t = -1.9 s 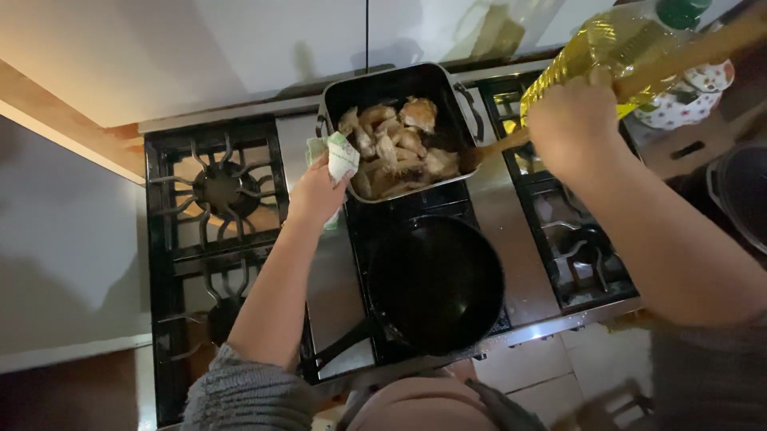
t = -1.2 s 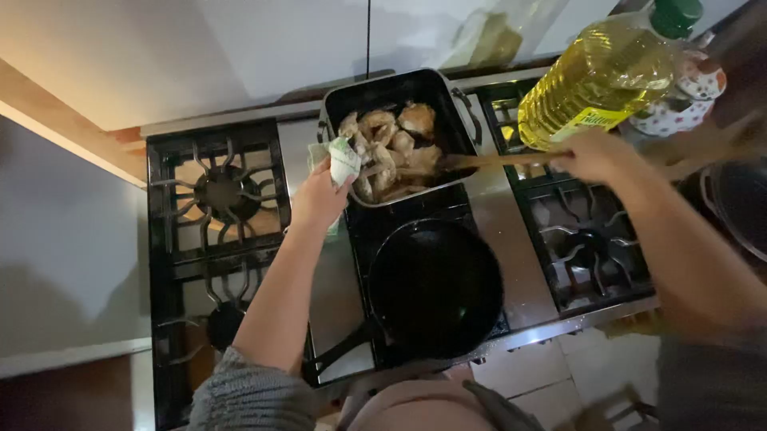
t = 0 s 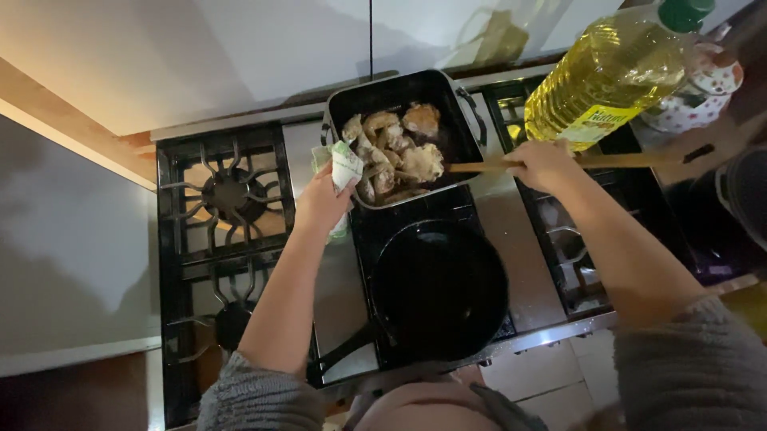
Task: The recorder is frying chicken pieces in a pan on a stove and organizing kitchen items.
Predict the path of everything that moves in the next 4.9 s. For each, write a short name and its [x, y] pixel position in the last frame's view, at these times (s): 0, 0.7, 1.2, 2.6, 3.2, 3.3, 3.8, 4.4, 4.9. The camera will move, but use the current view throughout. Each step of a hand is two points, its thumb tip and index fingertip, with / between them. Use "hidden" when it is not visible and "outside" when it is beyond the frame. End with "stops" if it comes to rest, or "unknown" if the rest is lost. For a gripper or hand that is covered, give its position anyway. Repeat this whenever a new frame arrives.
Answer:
long wooden spoon: [557, 163] [558, 178] [567, 114] [513, 205] [539, 132] [554, 122] [524, 63] [596, 88] [544, 101]
left hand: [353, 182]/[341, 166] [355, 182]/[345, 168] [359, 182]/[348, 167] [360, 184]/[347, 161] [360, 181]/[350, 165] [359, 182]/[347, 163] [361, 189]/[348, 172] [357, 181]/[351, 177] [358, 182]/[355, 176]
right hand: [510, 169]/[506, 159] [532, 176]/[532, 167] [529, 126]/[524, 117] [489, 193]/[495, 185] [495, 131]/[502, 122] [507, 123]/[508, 113] [497, 86]/[493, 85] [554, 106]/[550, 102] [489, 120]/[484, 118]

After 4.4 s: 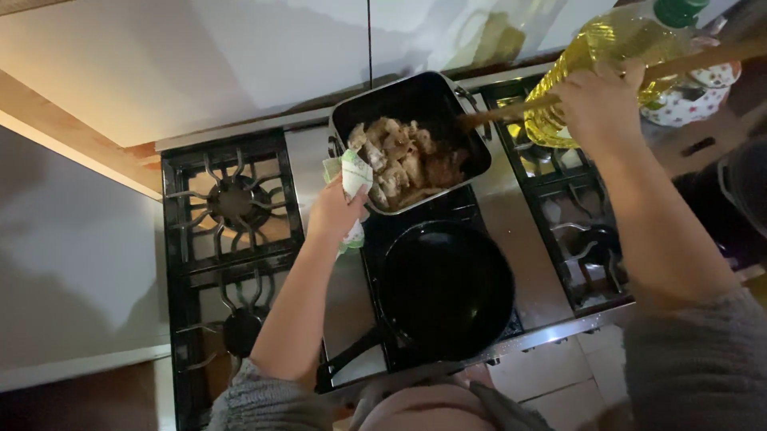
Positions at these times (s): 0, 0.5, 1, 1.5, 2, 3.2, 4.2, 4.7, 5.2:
long wooden spoon: [605, 86] [552, 101] [561, 103] [556, 110] [547, 123] [550, 122] [540, 148] [511, 103] [549, 87]
left hand: [364, 186]/[358, 182] [366, 187]/[362, 181] [363, 187]/[343, 160] [366, 193]/[350, 169] [365, 194]/[344, 163] [363, 188]/[340, 158] [363, 188]/[341, 157] [363, 190]/[340, 160] [357, 188]/[332, 159]
right hand: [562, 105]/[558, 101] [496, 121]/[490, 119] [518, 116]/[513, 116] [517, 121]/[516, 122] [498, 139]/[493, 138] [508, 130]/[498, 118] [489, 144]/[501, 149] [463, 134]/[459, 117] [485, 116]/[483, 96]

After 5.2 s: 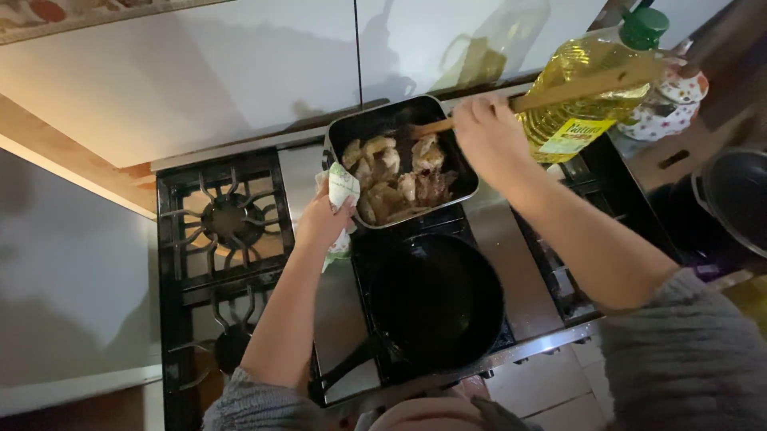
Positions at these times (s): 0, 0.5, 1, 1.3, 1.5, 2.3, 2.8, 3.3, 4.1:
long wooden spoon: [527, 102] [487, 109] [541, 133] [528, 145] [539, 147] [531, 151] [511, 166] [490, 146] [515, 156]
right hand: [469, 129]/[467, 110] [443, 141]/[443, 134] [489, 154]/[486, 139] [476, 157]/[473, 144] [494, 152]/[493, 146] [491, 153]/[490, 153] [476, 159]/[485, 162] [458, 156]/[449, 136] [477, 165]/[481, 153]

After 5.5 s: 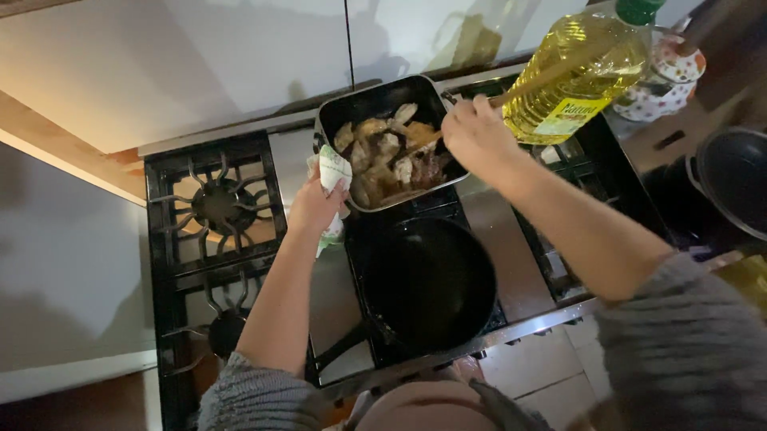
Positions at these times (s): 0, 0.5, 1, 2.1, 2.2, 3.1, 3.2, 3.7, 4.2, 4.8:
long wooden spoon: [503, 98] [485, 160] [499, 113] [354, 37] [356, 32] [459, 59] [461, 69] [483, 79] [507, 110] [520, 113]
right hand: [463, 136]/[463, 130] [459, 163]/[450, 142] [450, 127]/[448, 116] [354, 72]/[350, 78] [359, 66]/[355, 72] [461, 83]/[459, 86] [461, 85]/[459, 87] [476, 103]/[474, 102] [483, 129]/[478, 139] [482, 154]/[479, 157]

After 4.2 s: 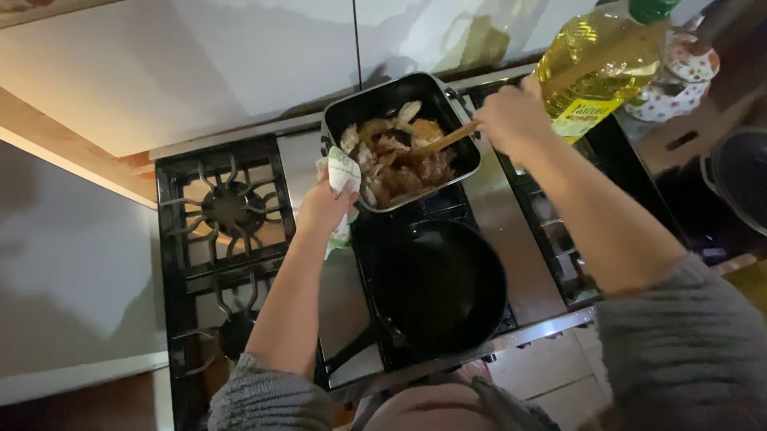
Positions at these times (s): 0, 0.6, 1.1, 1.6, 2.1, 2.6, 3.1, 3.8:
long wooden spoon: [518, 105] [532, 107] [552, 101] [503, 114] [479, 180] [507, 130] [501, 143] [511, 123]
left hand: [350, 182]/[330, 158] [352, 183]/[327, 159] [355, 182]/[325, 156] [353, 183]/[342, 163] [350, 182]/[340, 182] [346, 183]/[345, 192] [349, 185]/[345, 183] [349, 182]/[343, 175]
right hand: [493, 124]/[489, 135] [494, 150]/[490, 153] [496, 125]/[493, 127] [457, 146]/[462, 155] [438, 170]/[452, 178] [470, 132]/[466, 120] [445, 160]/[451, 174] [462, 142]/[459, 146]

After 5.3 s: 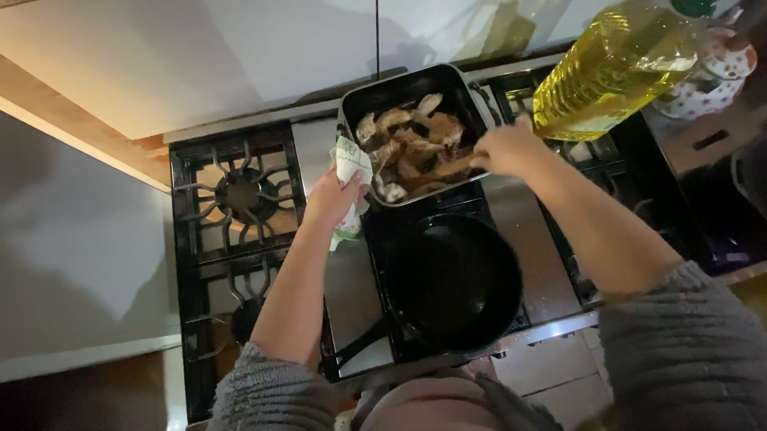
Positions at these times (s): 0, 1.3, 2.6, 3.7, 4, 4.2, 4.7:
long wooden spoon: [533, 134] [514, 128] [541, 98] [544, 131] [544, 148] [545, 165] [529, 171]
right hand: [473, 163]/[484, 163] [468, 143]/[463, 137] [510, 131]/[498, 138] [494, 147]/[491, 152] [482, 164]/[490, 175] [473, 174]/[490, 184] [467, 181]/[475, 185]

